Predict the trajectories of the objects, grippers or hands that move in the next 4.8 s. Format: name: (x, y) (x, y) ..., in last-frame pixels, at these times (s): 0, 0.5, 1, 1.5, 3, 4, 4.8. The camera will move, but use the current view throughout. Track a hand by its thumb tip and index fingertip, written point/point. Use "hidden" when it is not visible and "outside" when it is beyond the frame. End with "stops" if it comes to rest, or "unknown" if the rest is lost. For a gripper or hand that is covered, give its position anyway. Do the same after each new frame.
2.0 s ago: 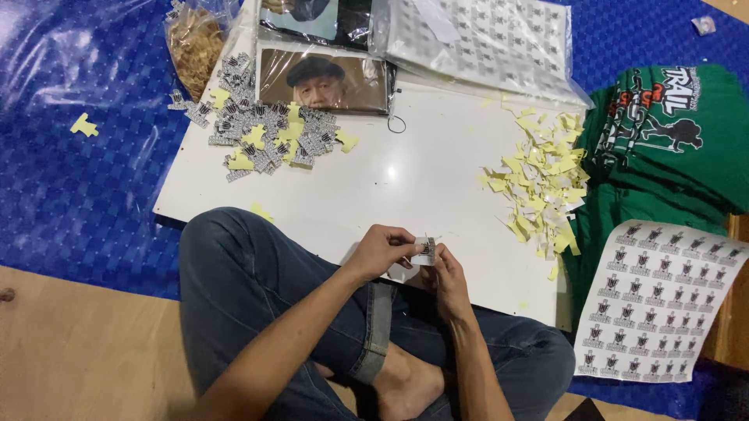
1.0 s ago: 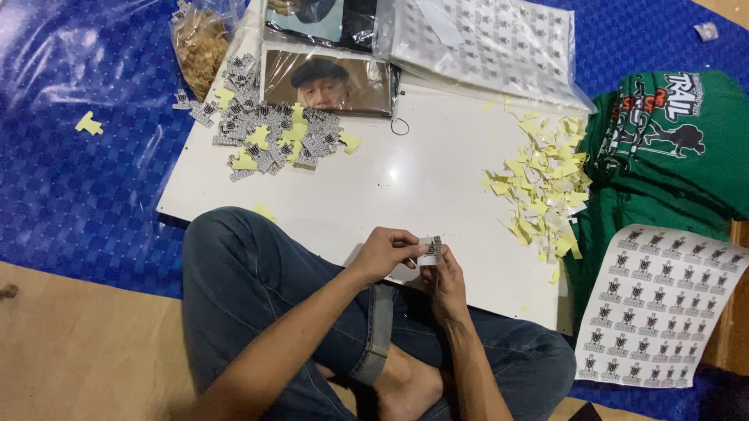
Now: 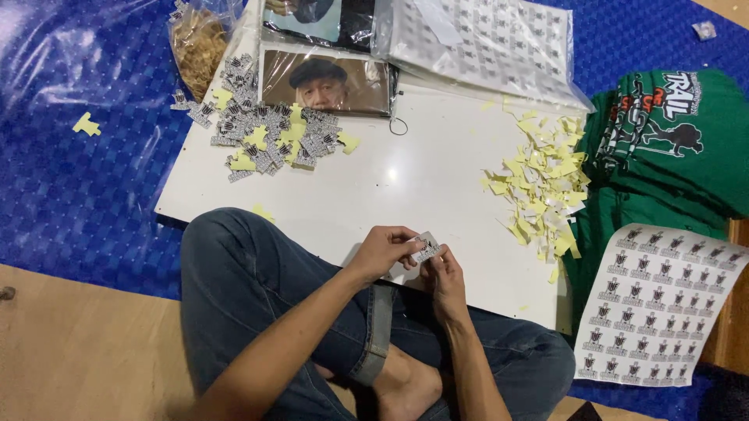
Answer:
small printed logo sticker: (424, 247) (420, 249) (420, 249) (423, 250) (412, 266) (413, 251) (420, 256)
small black thread snips: (431, 262) (429, 263) (428, 263) (428, 263) (427, 253) (433, 250) (451, 254)
right hand: (432, 253)/(433, 261) (427, 255)/(430, 263) (427, 256)/(428, 264) (426, 256)/(429, 265) (425, 256)/(428, 266) (426, 250)/(419, 253) (433, 250)/(429, 252)

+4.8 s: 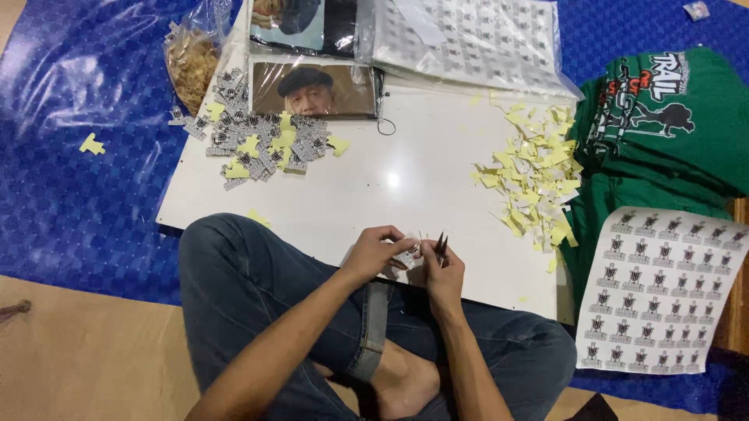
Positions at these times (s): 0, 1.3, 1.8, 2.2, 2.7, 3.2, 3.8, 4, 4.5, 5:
small printed logo sticker: (410, 251) (398, 266) (405, 270) (403, 269) (403, 270) (404, 271) (405, 274) (405, 275) (409, 282) (411, 284)
small black thread snips: (441, 248) (416, 288) (412, 287) (411, 286) (411, 287) (413, 287) (413, 287) (413, 288) (439, 295) (438, 286)
left hand: (415, 243)/(407, 247) (400, 269)/(398, 261) (410, 276)/(403, 269) (408, 274)/(402, 269) (409, 275)/(404, 268) (409, 276)/(405, 268) (410, 278)/(406, 271) (410, 278)/(406, 271) (414, 287)/(411, 275) (415, 282)/(414, 282)
right hand: (422, 245)/(420, 247) (421, 288)/(410, 289) (417, 289)/(410, 293) (416, 290)/(408, 295) (415, 290)/(408, 298) (416, 291)/(408, 298) (416, 291)/(409, 299) (416, 291)/(408, 298) (422, 289)/(420, 291) (435, 286)/(429, 282)

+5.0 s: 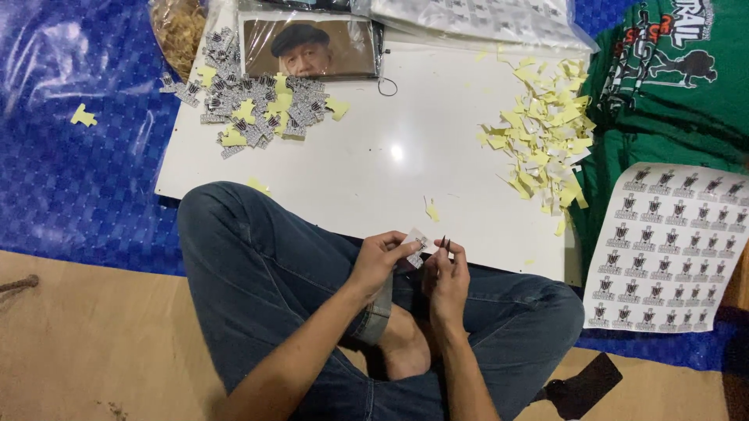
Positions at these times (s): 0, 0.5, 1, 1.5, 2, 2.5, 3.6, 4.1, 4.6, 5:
small printed logo sticker: (418, 247) (417, 246) (419, 252) (414, 253) (415, 254) (418, 254) (416, 252) (415, 253) (410, 255) (405, 256)
small black thread snips: (445, 248) (427, 256) (430, 260) (423, 253) (424, 252) (426, 251) (424, 250) (424, 251) (419, 251) (417, 253)
right hand: (442, 248)/(436, 244) (429, 249)/(427, 258) (432, 251)/(426, 263) (426, 256)/(421, 250) (427, 256)/(424, 253) (429, 255)/(425, 254) (428, 255)/(427, 255) (428, 255)/(425, 255) (424, 256)/(422, 255) (421, 255)/(419, 256)

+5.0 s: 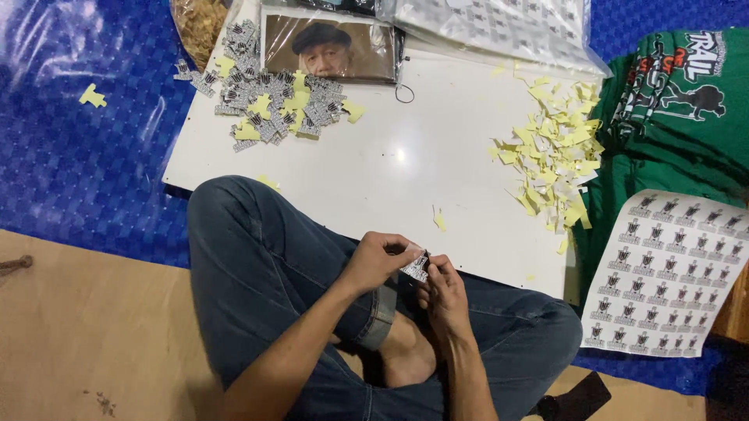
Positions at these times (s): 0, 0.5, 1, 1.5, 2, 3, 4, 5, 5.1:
small black thread snips: (426, 262) (425, 262) (426, 264) (436, 265) (431, 260) (432, 259) (433, 258) (447, 262) (446, 261)

